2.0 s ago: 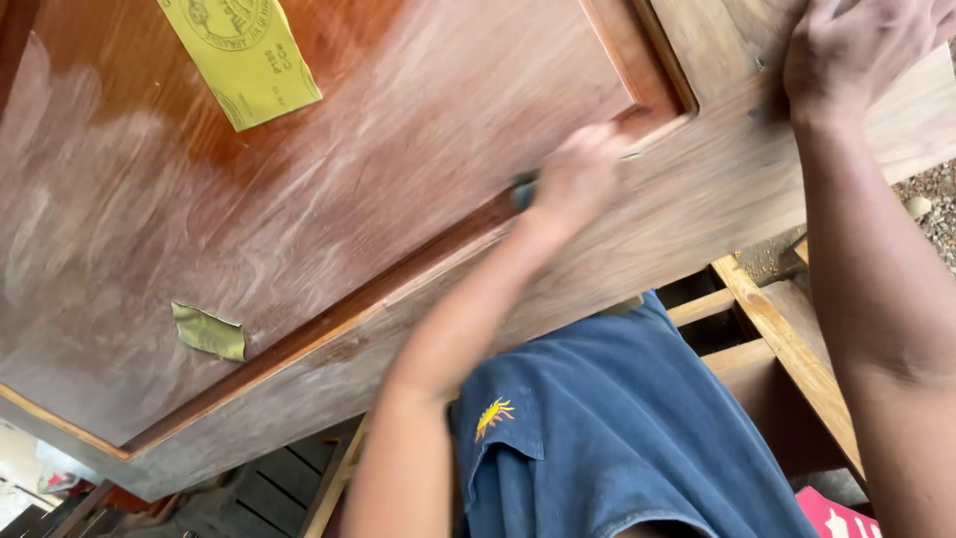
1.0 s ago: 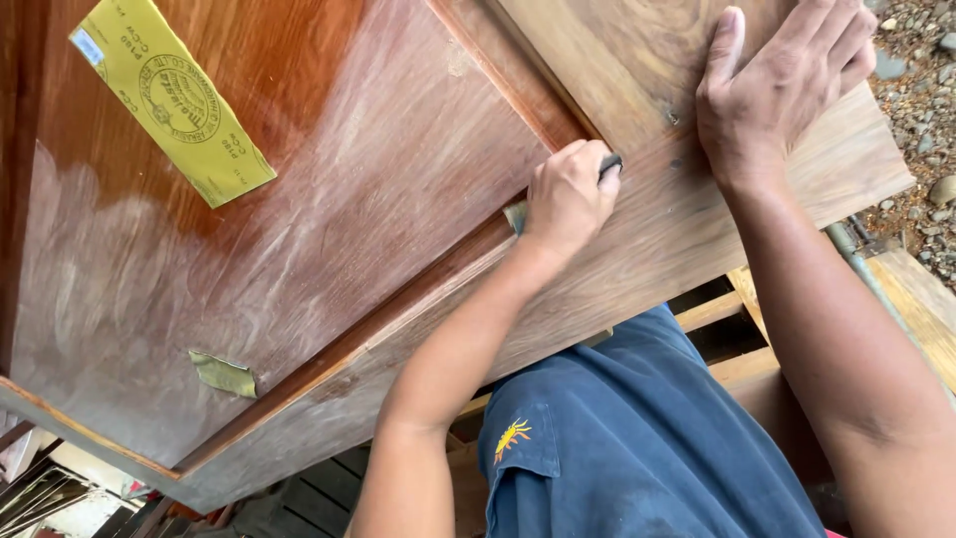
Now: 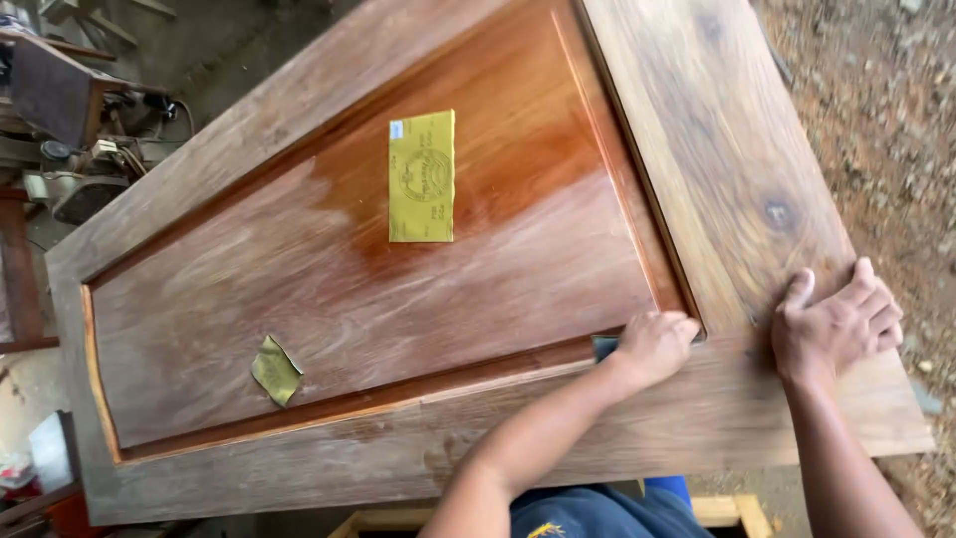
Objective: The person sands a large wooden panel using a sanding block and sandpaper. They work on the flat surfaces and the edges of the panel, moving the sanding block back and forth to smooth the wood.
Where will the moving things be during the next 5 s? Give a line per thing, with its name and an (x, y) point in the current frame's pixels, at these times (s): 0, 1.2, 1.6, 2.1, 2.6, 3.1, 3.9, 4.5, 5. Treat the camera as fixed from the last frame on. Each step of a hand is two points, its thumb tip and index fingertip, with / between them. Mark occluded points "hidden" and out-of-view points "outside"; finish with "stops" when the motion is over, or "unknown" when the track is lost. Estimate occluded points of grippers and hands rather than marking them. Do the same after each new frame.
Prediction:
folded gray sandpaper pad: (620, 345) (606, 343) (607, 335) (602, 333) (400, 410) (524, 364) (451, 377) (389, 394) (618, 333)
left hand: (684, 334)/(680, 337) (652, 342)/(660, 347) (658, 332)/(663, 339) (664, 324)/(662, 334) (413, 402)/(413, 399) (445, 408)/(446, 389) (323, 410)/(330, 401) (314, 414)/(319, 405) (426, 416)/(407, 395)
right hand: (804, 271)/(863, 259) (795, 273)/(855, 263) (794, 270)/(845, 274) unknown

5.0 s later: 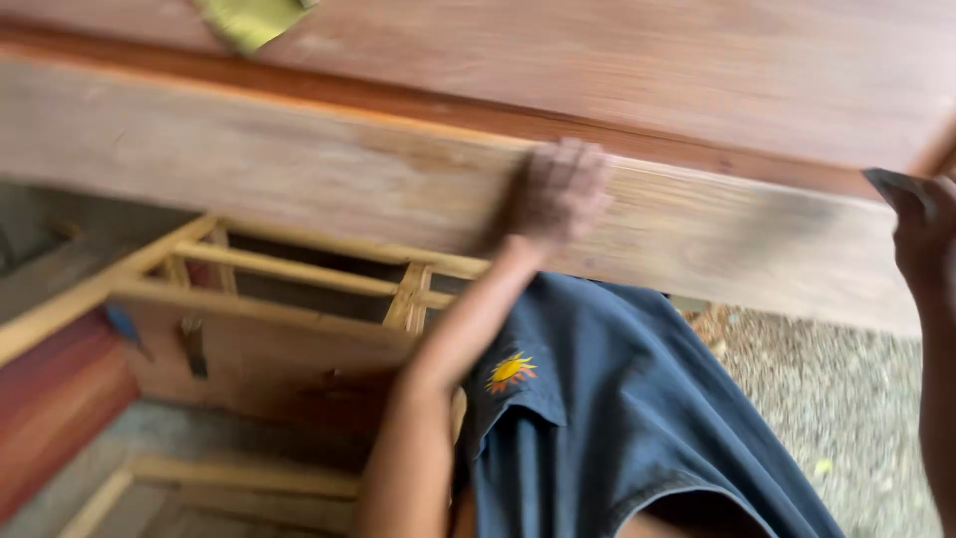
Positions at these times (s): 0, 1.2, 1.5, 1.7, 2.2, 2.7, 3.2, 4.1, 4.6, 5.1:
folded gray sandpaper pad: (898, 190) (454, 127) (297, 94) (450, 125) (490, 127) (459, 129) (417, 116) (584, 143) (374, 110) (344, 111)
left hand: (607, 195)/(603, 158) (272, 127)/(236, 129) (276, 127)/(234, 127) (279, 126)/(239, 126) (282, 126)/(243, 128) (277, 126)/(237, 128) (273, 125)/(236, 125) (299, 112)/(266, 94) (280, 125)/(262, 97) (280, 130)/(251, 112)
right hand: (890, 184)/(896, 182) (431, 121)/(441, 119) (306, 99)/(319, 95) (433, 122)/(435, 118) (477, 134)/(471, 124) (449, 129)/(459, 127) (409, 120)/(397, 111) (587, 142)/(581, 141) (373, 120)/(357, 116) (351, 124)/(326, 98)

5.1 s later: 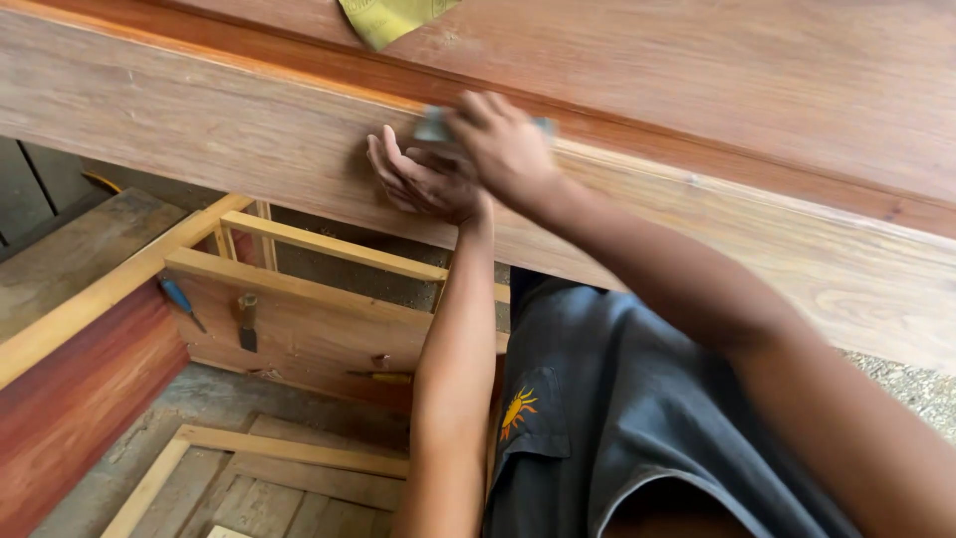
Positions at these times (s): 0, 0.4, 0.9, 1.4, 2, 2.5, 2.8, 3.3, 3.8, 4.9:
folded gray sandpaper pad: (481, 130) (444, 117) (489, 137) (519, 146) (628, 185) (927, 226) (742, 178) (595, 148) (525, 138) (909, 218)
left hand: (412, 151)/(383, 130) (400, 153)/(386, 124) (406, 148)/(386, 123) (416, 145)/(393, 122) (471, 131)/(461, 112) (644, 219)/(644, 179) (425, 128)/(426, 107) (358, 128)/(347, 101) (350, 128)/(339, 101) (621, 202)/(606, 164)
right hand: (485, 145)/(463, 114) (479, 146)/(466, 139) (489, 150)/(472, 143) (520, 159)/(507, 151) (637, 194)/(618, 178) (922, 218)/(930, 215) (723, 187)/(745, 164) (569, 144)/(573, 136) (516, 129)/(521, 130) (906, 222)/(907, 207)

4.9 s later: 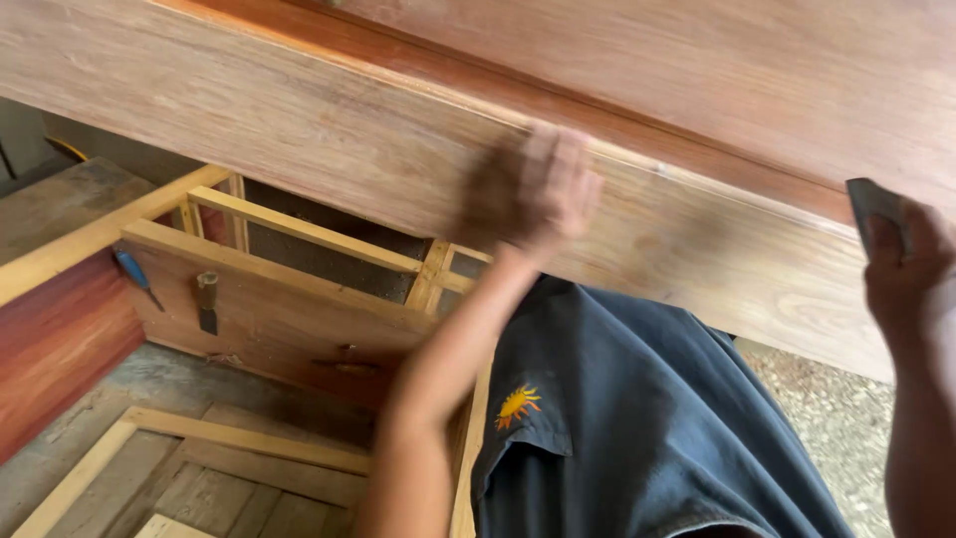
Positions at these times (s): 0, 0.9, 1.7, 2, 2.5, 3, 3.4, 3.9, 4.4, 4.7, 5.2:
folded gray sandpaper pad: (881, 220) (635, 149) (663, 133) (517, 85) (489, 83) (498, 92) (429, 62) (655, 176) (654, 162) (667, 162) (640, 154)
left hand: (595, 182)/(581, 140) (369, 59)/(345, 39) (351, 61)/(325, 42) stops
right hand: (878, 223)/(880, 208) (623, 162)/(601, 147) (626, 129)/(658, 126) (511, 91)/(531, 80) (480, 89)/(502, 79) (502, 98)/(517, 95) (446, 75)/(455, 71) (694, 184)/(659, 169) (673, 168)/(635, 163) (675, 166)/(657, 163) (655, 150)/(610, 149)

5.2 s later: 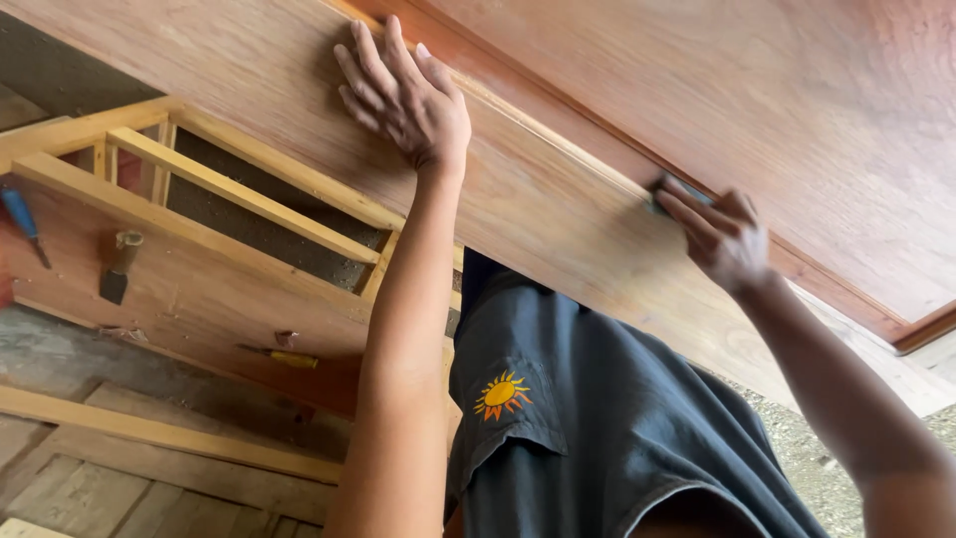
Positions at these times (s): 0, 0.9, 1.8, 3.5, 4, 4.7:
folded gray sandpaper pad: (678, 199) (587, 140) (600, 143) (677, 207) (829, 299) (934, 367)
left hand: (417, 47)/(392, 20) (418, 47)/(391, 16) (426, 53)/(405, 18) (676, 214)/(680, 201) (830, 304)/(820, 286) (945, 377)/(926, 356)
right hand: (691, 198)/(653, 189) (605, 145)/(576, 133) (603, 153)/(582, 134) unknown

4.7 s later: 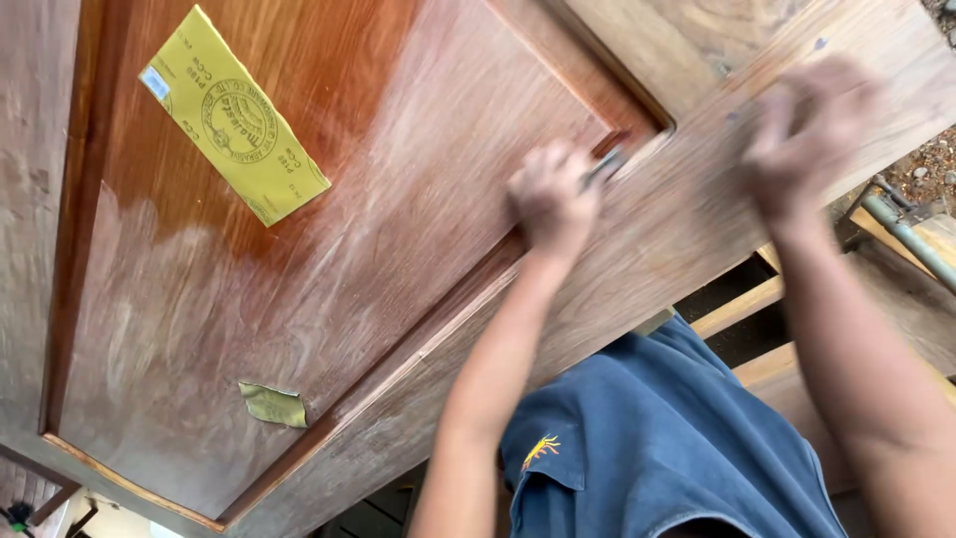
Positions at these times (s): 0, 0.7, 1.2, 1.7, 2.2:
folded gray sandpaper pad: (597, 170) (626, 129) (526, 247) (542, 238) (597, 175)
left hand: (612, 164)/(583, 173) (632, 134)/(597, 156) (540, 252)/(546, 217) (571, 247)/(559, 209) (619, 190)/(603, 149)
right hand: (775, 92)/(783, 86) outside (878, 10)/(880, 23) (887, 10)/(891, 23) (884, 26)/(896, 14)

